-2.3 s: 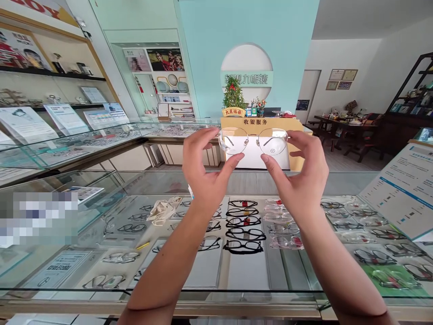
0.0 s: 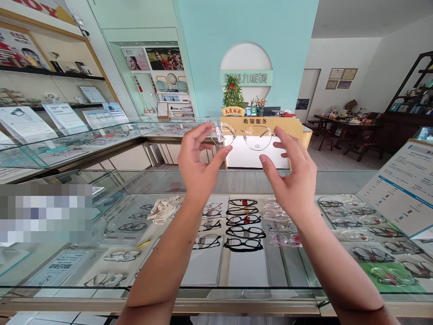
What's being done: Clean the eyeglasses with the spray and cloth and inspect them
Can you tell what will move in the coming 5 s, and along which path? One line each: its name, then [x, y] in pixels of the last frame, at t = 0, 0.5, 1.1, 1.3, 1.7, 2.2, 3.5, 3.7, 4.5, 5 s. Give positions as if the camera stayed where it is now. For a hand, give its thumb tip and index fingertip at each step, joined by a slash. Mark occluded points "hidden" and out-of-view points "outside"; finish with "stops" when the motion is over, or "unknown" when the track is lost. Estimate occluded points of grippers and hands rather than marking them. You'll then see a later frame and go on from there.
thin metal-frame eyeglasses: [242, 136] [248, 141] [247, 139] [242, 138] [246, 137] [249, 142] [251, 145] [253, 146] [255, 154] [255, 160]
left hand: [232, 149]/[208, 125] [242, 154]/[214, 135] [239, 152]/[213, 132] [233, 148]/[210, 128] [236, 149]/[211, 130] [242, 155]/[214, 135] [240, 158]/[222, 133] [243, 158]/[225, 135] [256, 167]/[246, 141] [254, 169]/[242, 143]
right hand: [264, 157]/[268, 127] [266, 152]/[271, 127] [266, 153]/[271, 127] [265, 156]/[267, 129] [275, 149]/[272, 130] [283, 141]/[275, 134] [284, 141]/[278, 143] [286, 141]/[278, 141] [266, 156]/[264, 160] [262, 159]/[262, 165]

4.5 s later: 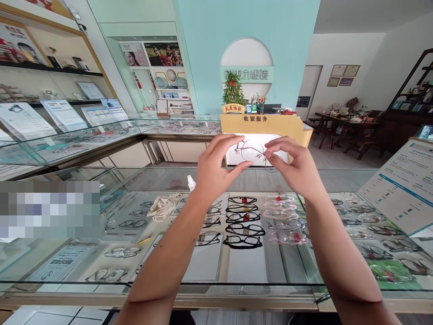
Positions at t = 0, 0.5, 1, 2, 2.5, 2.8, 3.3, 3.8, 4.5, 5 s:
thin metal-frame eyeglasses: [254, 152] [255, 158] [255, 163] [251, 151] [233, 167] [218, 190] [214, 198] stops
glass display case flap: hidden hidden hidden hidden [244, 279] [244, 279] [244, 279] [244, 279] [244, 279] [233, 281]
left hand: [255, 165]/[246, 139] [253, 167]/[242, 140] [252, 171]/[241, 142] [259, 155]/[253, 164] [233, 169]/[231, 171] [213, 193]/[216, 190] [210, 203]/[210, 199] [216, 192]/[213, 187] [196, 303]/[202, 315] [219, 297]/[216, 302]
right hand: [266, 154]/[264, 158] [262, 157]/[262, 162] [258, 159]/[258, 164] [255, 156]/[249, 158] [258, 160]/[256, 166] [256, 163]/[279, 174] [252, 166]/[276, 178] [251, 164]/[281, 180] [258, 189]/[302, 207] [327, 277]/[360, 310]

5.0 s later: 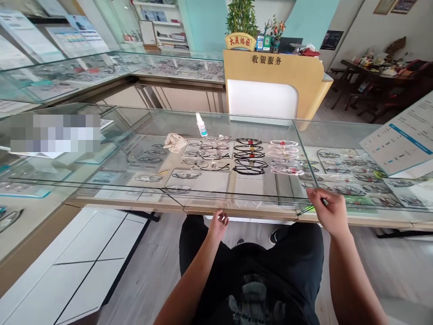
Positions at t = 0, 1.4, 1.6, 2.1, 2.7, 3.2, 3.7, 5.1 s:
bunch of two clear pink eyeglasses: [286, 166] [284, 163] [288, 170] [271, 222] [279, 197] [280, 196] [279, 195] [278, 191]
white drawer: [240, 215] [235, 227] [236, 230] stops
glass display case flap: [233, 202] [225, 241] [224, 245] [228, 245] stops
left hand: [223, 210]/[221, 212] [218, 245]/[214, 242] [223, 250]/[218, 256] [217, 218]/[214, 217] [222, 221]/[215, 224] stops
right hand: [308, 190]/[326, 207] [289, 167]/[286, 171] [291, 171]/[289, 175] [277, 222]/[275, 224] [283, 198]/[280, 200] [283, 196]/[282, 199] [281, 196]/[281, 199] [285, 156]/[285, 160]

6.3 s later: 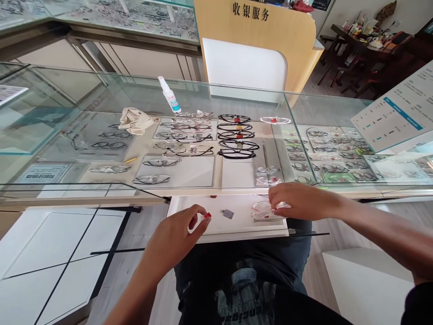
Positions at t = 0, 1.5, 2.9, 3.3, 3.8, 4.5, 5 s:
bunch of two clear pink eyeglasses: [269, 211] [266, 161] [261, 166] [262, 165] [262, 163] stops
left hand: [209, 216]/[204, 219] [216, 220]/[210, 226] [264, 170]/[262, 171] [264, 170]/[264, 172] [263, 161]/[263, 162] [264, 161]/[264, 163] [263, 152]/[263, 154]
right hand: [273, 210]/[274, 215] [261, 169]/[259, 162] [312, 131]/[319, 125] stops

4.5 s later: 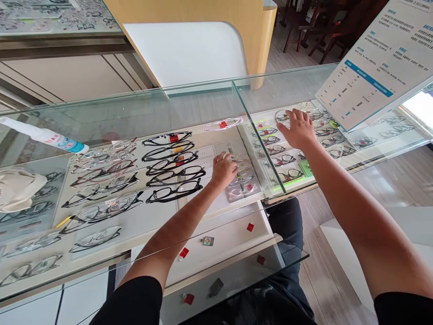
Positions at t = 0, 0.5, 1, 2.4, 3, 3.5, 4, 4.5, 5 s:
clear pink eyeglasses with red tag: [224, 124] [224, 124] [224, 124] [228, 123] [263, 261] [224, 163] [232, 155] stops
left hand: [237, 167]/[237, 169] [233, 156]/[234, 158] [235, 158]/[235, 157] [227, 126]/[225, 134] [263, 273]/[259, 260] [228, 174]/[227, 164] [238, 157]/[234, 151] [240, 158]/[235, 154] [257, 299]/[244, 296]

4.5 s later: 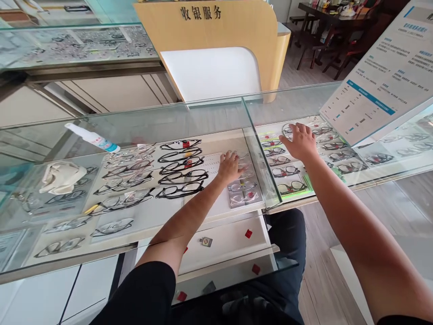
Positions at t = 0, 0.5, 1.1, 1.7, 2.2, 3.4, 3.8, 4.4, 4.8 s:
bunch of two black eyeglasses: [181, 185] [181, 185] [194, 186] [227, 284] [223, 246] [213, 200] [214, 199] [210, 202] [210, 202]
bunch of two black eyeglasses with tags: [181, 162] [181, 162] [181, 162] [181, 162] [181, 162] [181, 162] [181, 162] [181, 162] [192, 158]
left hand: [246, 166]/[242, 162] [243, 304]/[231, 299] [193, 193]/[187, 195] [226, 303]/[221, 297] [224, 242]/[225, 246] [217, 204]/[214, 203] [217, 200]/[214, 198] [210, 229]/[203, 238] [193, 166]/[186, 165]

